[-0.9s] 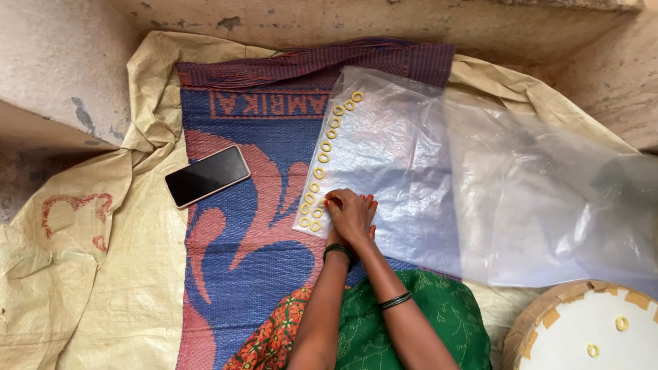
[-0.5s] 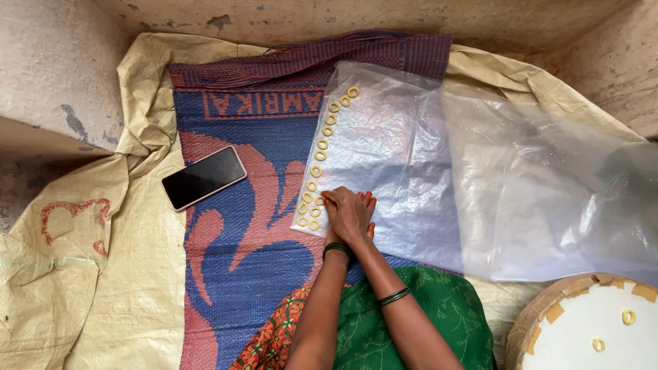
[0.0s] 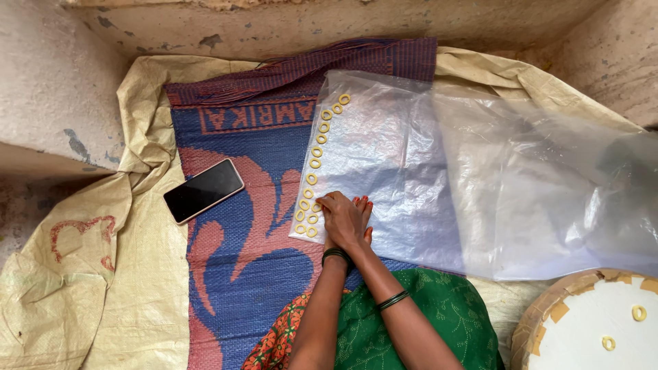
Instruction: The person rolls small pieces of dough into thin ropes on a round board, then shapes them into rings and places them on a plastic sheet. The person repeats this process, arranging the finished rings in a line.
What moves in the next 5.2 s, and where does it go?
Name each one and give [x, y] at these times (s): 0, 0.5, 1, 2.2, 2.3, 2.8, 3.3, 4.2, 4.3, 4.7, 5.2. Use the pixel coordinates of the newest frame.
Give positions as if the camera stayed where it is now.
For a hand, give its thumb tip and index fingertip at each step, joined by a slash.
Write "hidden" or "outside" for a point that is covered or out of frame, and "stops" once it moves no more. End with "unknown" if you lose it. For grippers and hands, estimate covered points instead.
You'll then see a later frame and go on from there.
small yellow dough ring: [638, 312] [638, 312] [638, 312] [627, 276] [568, 236] [333, 200] [327, 197] [334, 198] stops
small yellow dough ring: [608, 343] [608, 343] [608, 343] [608, 343] [608, 343] [608, 343] [608, 343] [608, 343] [608, 343] [614, 355] [544, 258]
left hand: [369, 231]/[370, 203] [368, 232]/[370, 203] [369, 228]/[369, 202] [379, 233]/[381, 207] [376, 231]/[378, 205] [375, 233]/[373, 211] [377, 229]/[378, 201] [383, 236]/[384, 211] [383, 238]/[385, 213] [385, 236]/[387, 212] [380, 232]/[381, 206]
right hand: [326, 211]/[322, 204] [326, 210]/[328, 193] [482, 230]/[488, 215] [636, 283]/[640, 279] [579, 240]/[583, 234] [337, 200]/[339, 194] [334, 196]/[331, 191] [637, 313]/[644, 305] outside [629, 364]/[634, 357] [554, 263]/[559, 258]

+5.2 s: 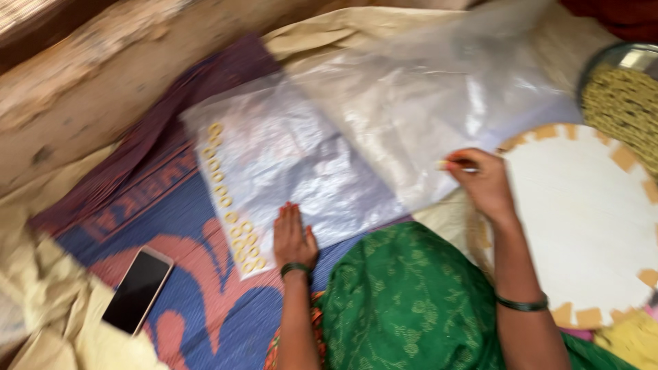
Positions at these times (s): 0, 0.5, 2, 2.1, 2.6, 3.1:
small yellow dough ring: [443, 164] [249, 204] [245, 201] [245, 201] [245, 201] hidden
left hand: [307, 226]/[293, 203] [306, 225]/[290, 207] [301, 223]/[289, 200] [301, 221]/[290, 198] [330, 193]/[316, 174] [544, 271]/[549, 204]
right hand: [446, 166]/[448, 160] [249, 203]/[247, 199] [421, 209]/[421, 196] [478, 229]/[479, 217] outside outside

